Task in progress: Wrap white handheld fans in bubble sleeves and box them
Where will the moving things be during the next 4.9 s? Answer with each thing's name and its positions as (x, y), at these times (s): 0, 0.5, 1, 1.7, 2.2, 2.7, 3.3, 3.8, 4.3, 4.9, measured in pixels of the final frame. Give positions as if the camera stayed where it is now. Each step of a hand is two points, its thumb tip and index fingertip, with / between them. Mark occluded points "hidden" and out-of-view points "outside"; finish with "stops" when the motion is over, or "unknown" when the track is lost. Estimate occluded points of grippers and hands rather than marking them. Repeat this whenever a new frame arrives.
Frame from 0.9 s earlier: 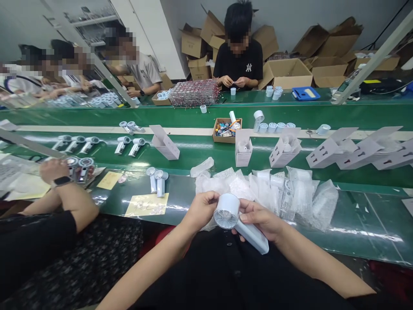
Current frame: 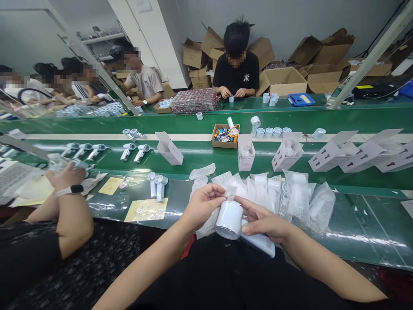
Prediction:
white handheld fan: (243, 229) (248, 221) (245, 221) (193, 186) (156, 161) (221, 137) hidden hidden hidden hidden
bubble wrap sleeve: (219, 200) (240, 177) (232, 195) (193, 185) (153, 162) (221, 136) hidden hidden hidden hidden
white cardboard fan box: (170, 151) (170, 151) (170, 151) (170, 151) (174, 147) (201, 149) (233, 151) (247, 152) stops
white handheld fan: (152, 183) (152, 183) (152, 183) (152, 183) (152, 183) (152, 183) (149, 188) (196, 177) (243, 176) (236, 186)
bubble wrap sleeve: hidden hidden hidden hidden hidden hidden (189, 150) (189, 150) (204, 163) (201, 136)
left hand: (227, 200)/(224, 193) (227, 204)/(235, 197) (239, 214)/(241, 219) (201, 199)/(199, 178) (142, 162)/(142, 165) (218, 146)/(218, 143) (159, 195)/(152, 201) (189, 182)/(195, 193) (226, 178)/(226, 175) (211, 161)/(208, 160)
right hand: (244, 231)/(231, 202) (245, 208)/(242, 203) (241, 203)/(245, 206) (192, 173)/(197, 180) (179, 157)/(175, 144) unknown

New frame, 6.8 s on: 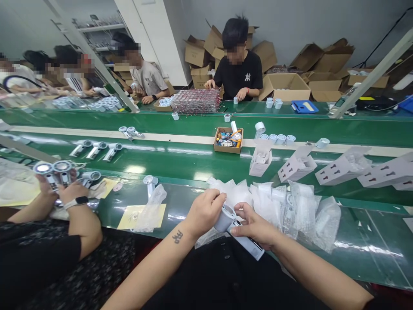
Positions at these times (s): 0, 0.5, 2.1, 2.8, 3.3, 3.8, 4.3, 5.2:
white handheld fan: (237, 231) (240, 228) (245, 224) (253, 231) (270, 200) (285, 196) hidden hidden
bubble wrap sleeve: (218, 215) (222, 189) (222, 192) (249, 226) (270, 206) (283, 196) stops
white handheld fan: (150, 185) (150, 185) (150, 185) (150, 185) (150, 185) (154, 184) (233, 184) (224, 205)
bubble wrap sleeve: hidden hidden hidden hidden (208, 188) (208, 188) (209, 188) (206, 199)
left hand: (221, 201)/(226, 198) (221, 212)/(228, 209) (222, 204)/(228, 205) (239, 236)/(242, 244) (203, 209)/(207, 211) (163, 184)/(163, 189) (202, 179)/(202, 180) (207, 184)/(202, 180)
right hand: (233, 230)/(235, 210) (230, 219)/(232, 204) (241, 208)/(244, 208) (276, 231)/(276, 232) (276, 207)/(276, 192) (282, 198)/(284, 196) (230, 180)/(233, 182) (224, 202)/(221, 194)

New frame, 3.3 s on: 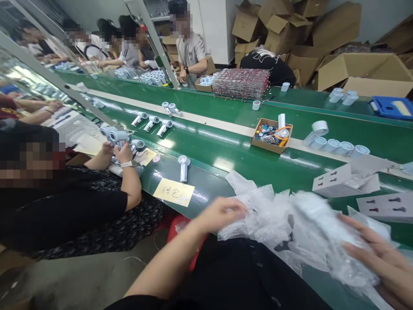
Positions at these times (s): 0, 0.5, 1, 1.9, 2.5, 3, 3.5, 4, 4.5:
white handheld fan: (326, 226) (346, 225) hidden hidden hidden hidden hidden hidden hidden
bubble wrap sleeve: (326, 234) (343, 225) stops
white handheld fan: (184, 168) (189, 164) (281, 190) (277, 217) (291, 242) (310, 239) (297, 238) (305, 239) (351, 280)
bubble wrap sleeve: (240, 183) (240, 183) (240, 183) (245, 202) (242, 221) (241, 186) (255, 214) (275, 185) (303, 242)
left hand: (244, 212)/(246, 214) (196, 166)/(195, 171) (234, 171)/(234, 172) (254, 186)/(244, 177) (261, 207)/(255, 207) (262, 202)/(258, 208) (272, 196)/(268, 203) (270, 217)/(280, 214) (298, 255)/(314, 266)
right hand: (340, 240)/(335, 217) (341, 227)/(341, 223) (277, 185)/(276, 187) (273, 214)/(264, 200) (289, 236)/(276, 213) (302, 227)/(295, 206) (288, 231)/(277, 218) (298, 219)/(301, 224) outside

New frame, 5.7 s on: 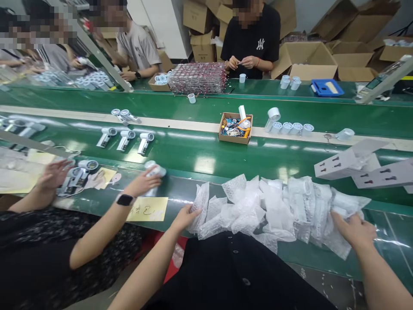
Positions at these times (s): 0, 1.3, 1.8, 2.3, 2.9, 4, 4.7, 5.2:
white handheld fan: hidden (192, 188) (227, 233) (247, 239) (280, 254) (370, 227) (377, 231) (377, 231)
bubble wrap sleeve: hidden (172, 202) (206, 229) (214, 202) (276, 248) (370, 227) (378, 231) (378, 231)
white handheld fan: hidden (179, 185) (179, 185) (179, 185) (179, 185) (190, 180) (277, 230) (259, 236)
bubble wrap sleeve: hidden hidden hidden hidden hidden (234, 192) (238, 200) (230, 213)

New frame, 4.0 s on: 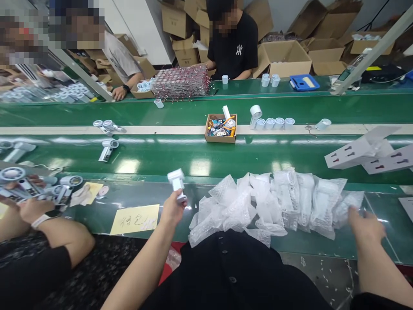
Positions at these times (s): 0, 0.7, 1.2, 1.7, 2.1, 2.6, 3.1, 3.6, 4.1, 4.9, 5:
white handheld fan: (178, 185) (261, 222) (245, 231) (250, 226) (247, 235) (245, 228) (249, 234) (247, 224) (250, 235) (268, 245) (265, 235)
bubble wrap sleeve: (223, 191) (227, 199) (218, 213) (224, 195) (227, 191) (217, 198) (220, 199) (231, 180) (237, 207) (284, 254) (271, 239)
left hand: (183, 190)/(185, 193) (224, 194)/(218, 195) (218, 201)/(214, 206) (223, 199)/(224, 201) (231, 206)/(235, 207) (222, 215)/(228, 213) (227, 225)/(235, 225) (225, 209)/(226, 211) (238, 211)/(238, 218) (257, 254)/(263, 270) (278, 277)/(288, 299)
right hand: (341, 197)/(348, 206) (262, 216)/(253, 207) (240, 229)/(238, 213) (243, 224)/(242, 204) (239, 233)/(236, 206) (239, 219)/(240, 204) (246, 218)/(250, 212) (249, 212)/(252, 205) (246, 212)/(252, 218) (285, 205)/(272, 214) (280, 213)/(262, 212)

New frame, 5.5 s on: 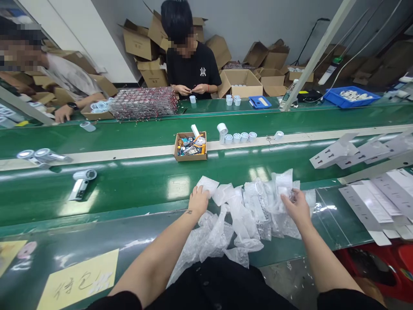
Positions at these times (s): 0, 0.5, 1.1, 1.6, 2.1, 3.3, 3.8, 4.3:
bubble wrap sleeve: (207, 186) (228, 194) (253, 226) (252, 230) (308, 261) (323, 252) (295, 278) (300, 253)
bubble wrap sleeve: (224, 195) (225, 194) (226, 193) (254, 218) (292, 247) (310, 239) (278, 267) (281, 233)
bubble wrap sleeve: (240, 251) (240, 251) (240, 251) (240, 251) (240, 251) (258, 259) (237, 206) (305, 245)
left hand: (206, 199)/(209, 191) (211, 198)/(215, 200) (219, 187)/(221, 188) (250, 211)/(254, 203) (243, 210)/(233, 202) (256, 263)/(254, 258) (227, 215)/(233, 202) (229, 268)/(232, 273)
right hand: (282, 193)/(290, 188) (242, 192)/(230, 196) (269, 212)/(270, 218) (280, 209)/(274, 208) (319, 247)/(311, 253) (351, 234)/(349, 228) (295, 251)/(294, 245) (310, 207)/(283, 206)

